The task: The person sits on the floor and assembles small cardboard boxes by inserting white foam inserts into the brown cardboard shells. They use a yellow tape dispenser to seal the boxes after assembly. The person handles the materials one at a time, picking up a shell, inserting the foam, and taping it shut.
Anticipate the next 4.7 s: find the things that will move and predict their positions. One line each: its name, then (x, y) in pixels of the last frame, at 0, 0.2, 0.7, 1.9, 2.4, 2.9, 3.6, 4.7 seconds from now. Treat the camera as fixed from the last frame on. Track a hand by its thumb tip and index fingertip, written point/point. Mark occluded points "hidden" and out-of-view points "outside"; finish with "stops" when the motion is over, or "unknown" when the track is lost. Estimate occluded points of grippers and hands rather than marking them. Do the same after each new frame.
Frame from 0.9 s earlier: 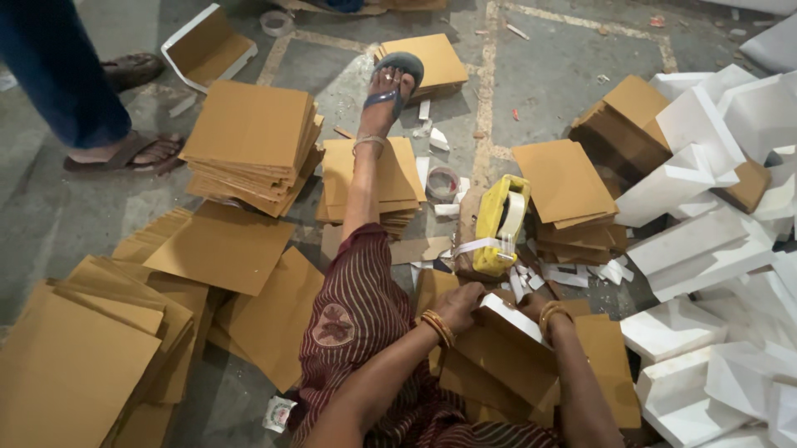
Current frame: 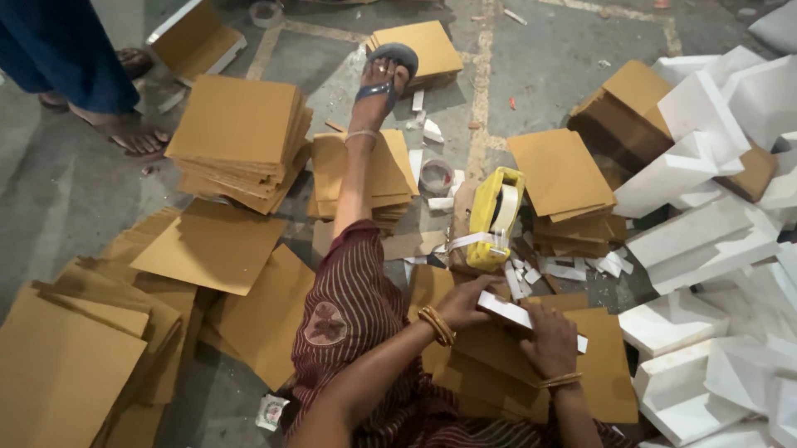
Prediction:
white foam corner piece lined with brown cardboard: (508, 341) (505, 342) (529, 314) (473, 324) (478, 313) (481, 309) (469, 331) (501, 328)
left hand: (495, 322)/(503, 278) (484, 313)/(493, 278) (498, 319)/(490, 279) (466, 308)/(476, 292) (471, 292)/(476, 281) (470, 294)/(477, 280) (467, 309)/(481, 297) (468, 301)/(475, 288)
right hand: (525, 340)/(530, 307) (525, 339)/(529, 303) (551, 332)/(575, 325) (519, 262)/(517, 265) (502, 315)/(500, 315) (531, 296)/(533, 291) (497, 314)/(496, 308) (520, 256)/(515, 256)

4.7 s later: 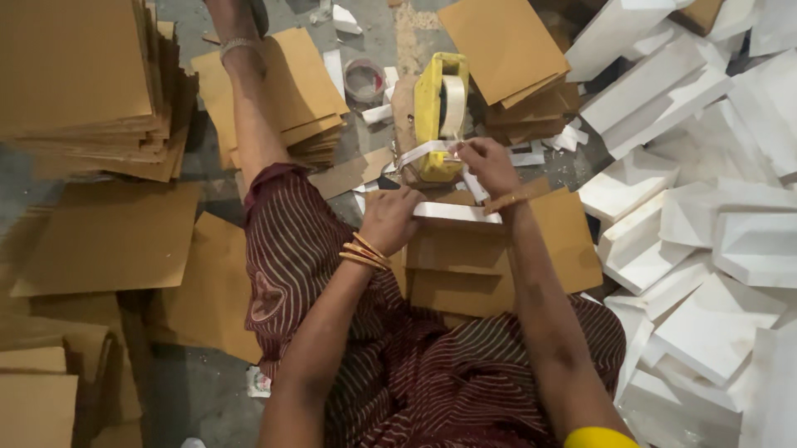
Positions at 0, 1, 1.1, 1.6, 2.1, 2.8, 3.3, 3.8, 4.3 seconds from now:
white foam corner piece lined with brown cardboard: (456, 236) (461, 230) (458, 230) (463, 237) (470, 241) (464, 256) (457, 255) (503, 212) (93, 332)
left hand: (416, 217)/(421, 201) (431, 219)/(431, 195) (430, 220)/(429, 197) (432, 225)/(430, 202) (432, 228)/(431, 205) (442, 237)/(441, 203) (432, 230)/(431, 209) (419, 224)/(402, 194) (408, 235)/(399, 217)
right hand: (462, 151)/(457, 152) (459, 210)/(461, 212) (456, 190)/(459, 186) (450, 197)/(446, 195) (478, 199)/(486, 192) (511, 244)/(510, 222) (495, 243)/(508, 208) (534, 236)/(539, 222) (407, 344)/(386, 321)

